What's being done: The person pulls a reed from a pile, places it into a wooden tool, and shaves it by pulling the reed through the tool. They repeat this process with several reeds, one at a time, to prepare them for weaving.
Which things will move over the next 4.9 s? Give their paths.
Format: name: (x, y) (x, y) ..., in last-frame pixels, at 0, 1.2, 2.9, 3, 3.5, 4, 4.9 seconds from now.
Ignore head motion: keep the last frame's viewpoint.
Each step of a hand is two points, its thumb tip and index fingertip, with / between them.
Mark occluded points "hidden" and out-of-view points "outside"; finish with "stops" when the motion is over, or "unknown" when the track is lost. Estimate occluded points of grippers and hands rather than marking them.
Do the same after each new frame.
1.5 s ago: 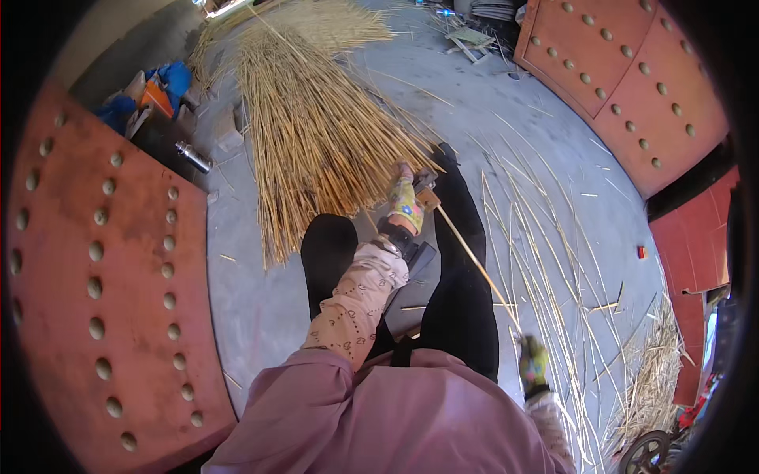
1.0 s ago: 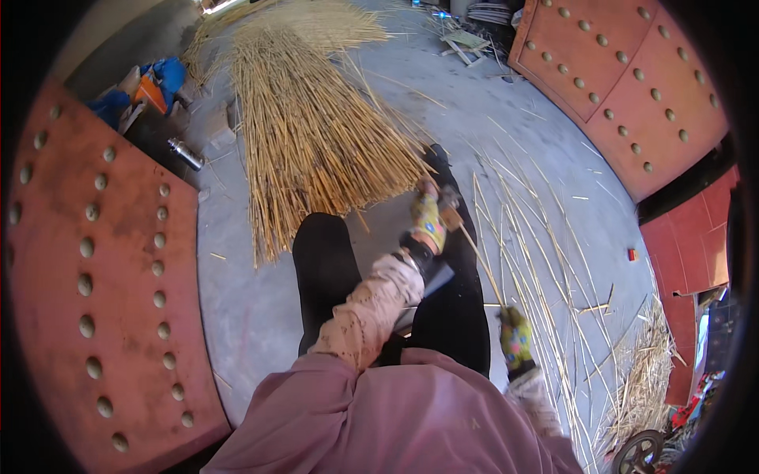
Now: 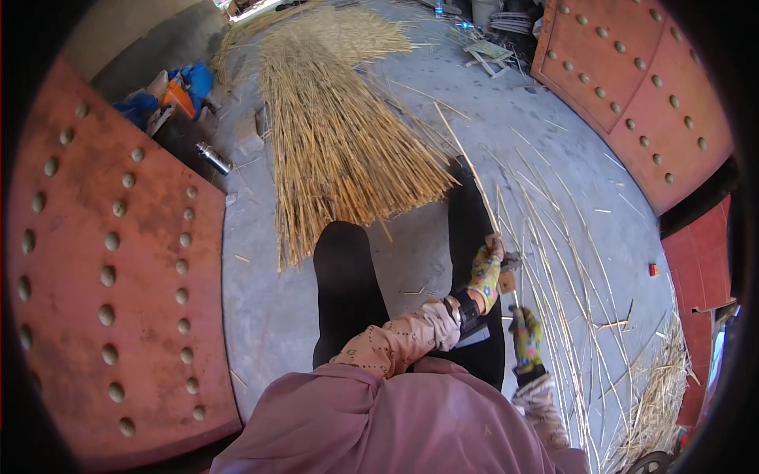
wooden reed-shaving tool: (505, 269) (315, 185) (400, 245) (404, 255) (416, 239) (496, 259) (379, 318)
long reed: hidden hidden (433, 284) (436, 285) (451, 260) (501, 104) (392, 155)
left hand: (499, 241)/(503, 244) (287, 176)/(297, 173) (385, 221)/(394, 226) (390, 232)/(397, 237) (403, 206)/(421, 215) (466, 192)/(508, 171) (368, 281)/(392, 296)
right hand: (515, 311)/(511, 311) (551, 275)/(553, 268) (493, 314)/(478, 314) (486, 299)/(472, 298) (514, 327)/(501, 324) (544, 361)/(531, 359) (399, 193)/(383, 194)

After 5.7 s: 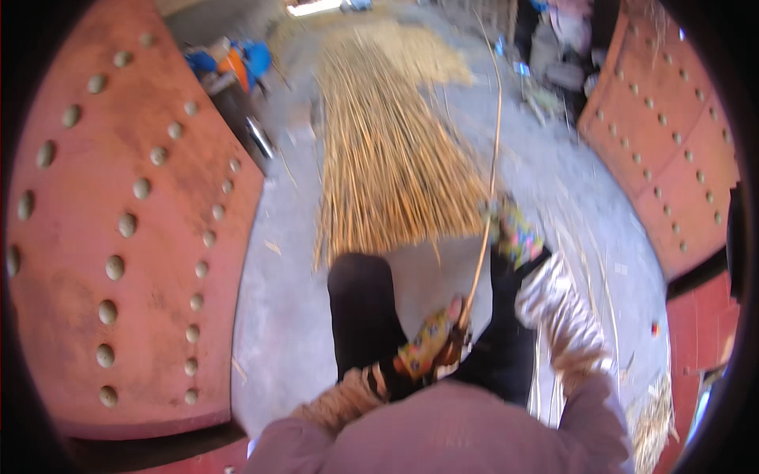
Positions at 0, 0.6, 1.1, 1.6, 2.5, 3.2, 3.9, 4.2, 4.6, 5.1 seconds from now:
wooden reed-shaving tool: (453, 340) (463, 267) (480, 220) (519, 257) (475, 237) (470, 236) (539, 305) (527, 291) (467, 220) (380, 188)
long reed: (497, 148) (453, 155) (480, 210) (491, 188) (448, 189) (478, 249) (545, 267) (526, 268) (503, 269) hidden
left hand: (448, 304)/(462, 320) (453, 234)/(466, 253) (465, 197)/(476, 203) (509, 232)/(507, 225) (467, 215)/(468, 214) (465, 217)/(470, 221) (537, 278)/(538, 277) (527, 268)/(529, 270) (448, 198)/(456, 203) (365, 168)/(375, 169)
right hand: (493, 221)/(487, 210) (493, 254)/(481, 255) (524, 338)/(514, 341) (528, 297)/(528, 286) (528, 342)/(524, 343) (540, 387)/(535, 389) (539, 355)/(535, 359) (529, 330)/(523, 332) (543, 379)/(538, 379) (593, 368)/(605, 359)

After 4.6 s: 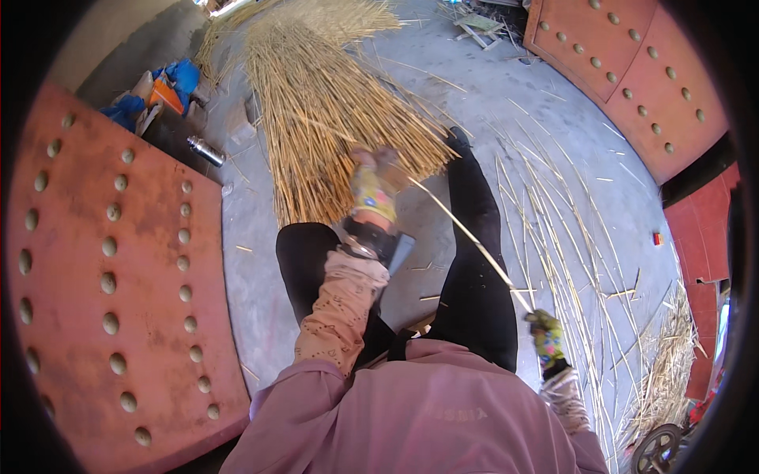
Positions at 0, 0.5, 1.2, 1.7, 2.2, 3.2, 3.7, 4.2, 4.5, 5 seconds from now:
wooden reed-shaving tool: (388, 169) (282, 170) (349, 197) (360, 203) (419, 230) (397, 309) (372, 217) (390, 174) (381, 166) (371, 165)
long reed: hidden hidden hidden (396, 182) (398, 116) (457, 111) (347, 120) (319, 104) (330, 126) (332, 133)
left hand: (358, 153)/(372, 155) (261, 158)/(271, 155) (329, 185)/(351, 191) (346, 183)/(363, 186) (396, 206)/(421, 203) (390, 275)/(412, 283) (344, 187)/(371, 204) (358, 152)/(382, 153) (353, 150)/(372, 147) (340, 145)/(359, 140)
right hand: (529, 316)/(524, 316) (591, 289)/(602, 277) (420, 177)/(421, 166) (427, 198)/(415, 210) (456, 226)/(438, 231) (462, 103)/(451, 102) (412, 157)/(398, 162) (462, 235)/(455, 239) (540, 318)/(534, 313) (523, 308)/(518, 308)

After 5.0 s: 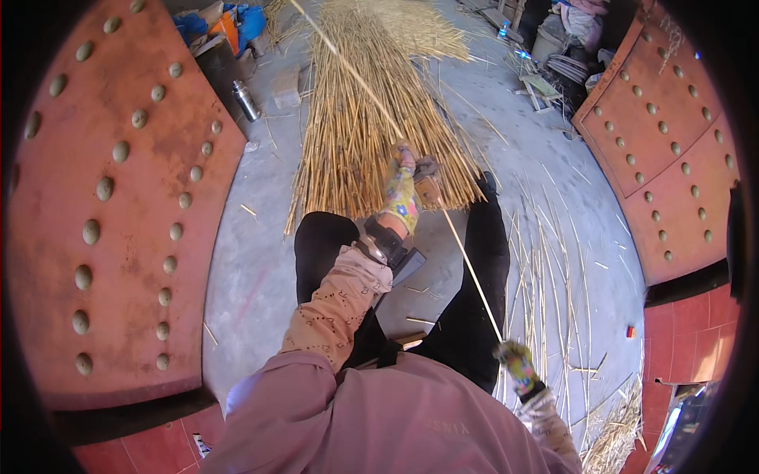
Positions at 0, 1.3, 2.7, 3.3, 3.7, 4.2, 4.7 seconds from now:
wooden reed-shaving tool: (423, 180) (436, 211) (401, 189) (408, 205) (413, 272) (388, 310) (388, 327)
long reed: (397, 136) (452, 232) hidden hidden hidden hidden hidden
long reed: hidden hidden hidden (443, 171) (426, 201) (414, 225) (403, 235)
left hand: (405, 151)/(420, 154) (425, 189)/(438, 195) (385, 163)/(404, 179) (396, 177)/(412, 191) (409, 246)/(422, 252) (383, 282)/(400, 285) (380, 301)/(401, 311)
right hand: (505, 353)/(500, 352) (504, 374)/(500, 371) (448, 203)/(449, 201) (453, 194)/(444, 199) (453, 297)/(442, 305) (415, 185)/(400, 193) (412, 184)/(397, 190)

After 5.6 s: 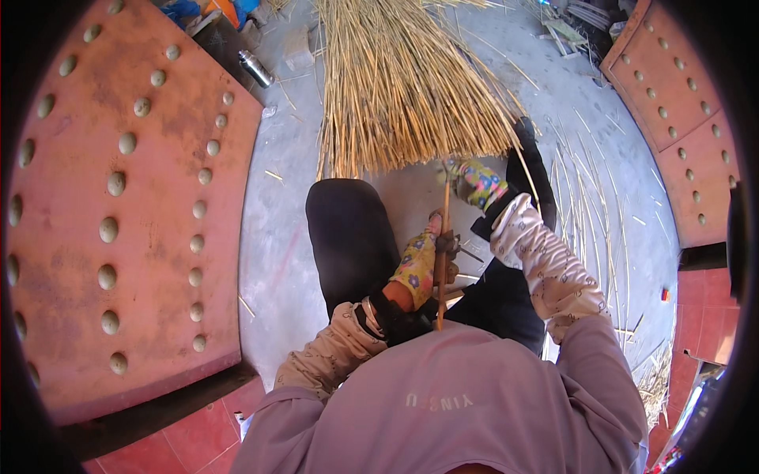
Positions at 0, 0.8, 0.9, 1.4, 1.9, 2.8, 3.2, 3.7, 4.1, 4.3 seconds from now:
wooden reed-shaving tool: (445, 252) (495, 197) (510, 203) (530, 178) (535, 168) (481, 144) (478, 145) (474, 150) (469, 147) (485, 155)
long reed: (447, 196) (492, 184) (510, 204) (527, 185) (512, 104) (534, 255) (506, 252) (501, 252) (496, 253) (506, 251)
thin reed piece: hidden hidden hidden hidden hidden hidden (533, 273) (527, 300) (522, 321) (543, 324)
left hand: (432, 215)/(446, 238) (486, 168)/(499, 185) (501, 171)/(513, 189) (524, 147)/(531, 155) (525, 134)/(529, 142) (474, 124)/(484, 126) (473, 122)/(484, 122) (471, 125)/(482, 124) (461, 121)/(479, 129) (474, 129)/(492, 132)
right hand: (443, 170)/(433, 171) (529, 235)/(518, 249) (526, 237)/(515, 250) (554, 377)/(551, 377) (541, 238)/(542, 237) (553, 373)/(545, 364) (528, 395)/(521, 388) (544, 365)/(538, 352) (530, 391)/(525, 386) (542, 373)/(534, 366)

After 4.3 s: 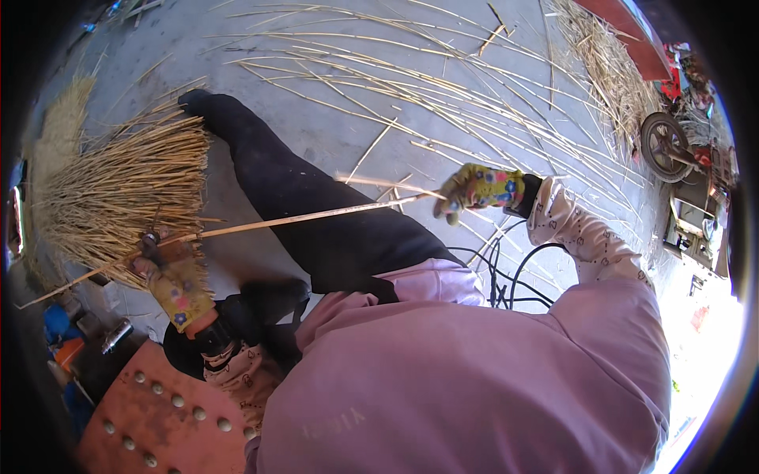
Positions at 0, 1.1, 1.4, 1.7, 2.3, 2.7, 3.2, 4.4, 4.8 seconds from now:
wooden reed-shaving tool: (161, 250) (167, 251) (169, 250) (172, 248) (171, 255) (165, 254) (171, 189) (226, 137) (144, 166)
long reed: (279, 222) (290, 225) (291, 231) (294, 229) (298, 237) (287, 213) (144, 196) (342, 147) (367, 163)
left hand: (136, 264)/(137, 246) (148, 260)/(151, 243) (143, 261)/(150, 238) (145, 263)/(147, 244) (146, 262)/(153, 242) (144, 268)/(148, 245) (140, 210)/(154, 182) (189, 146)/(213, 125) (127, 170)/(143, 153)
right hand: (459, 219)/(448, 216) (512, 226)/(503, 224) (521, 230)/(512, 228) (537, 223)/(531, 223) (540, 240)/(537, 241) (508, 202)/(506, 204) (253, 161)/(242, 155) (484, 175)/(478, 178) (392, 174)/(387, 168)

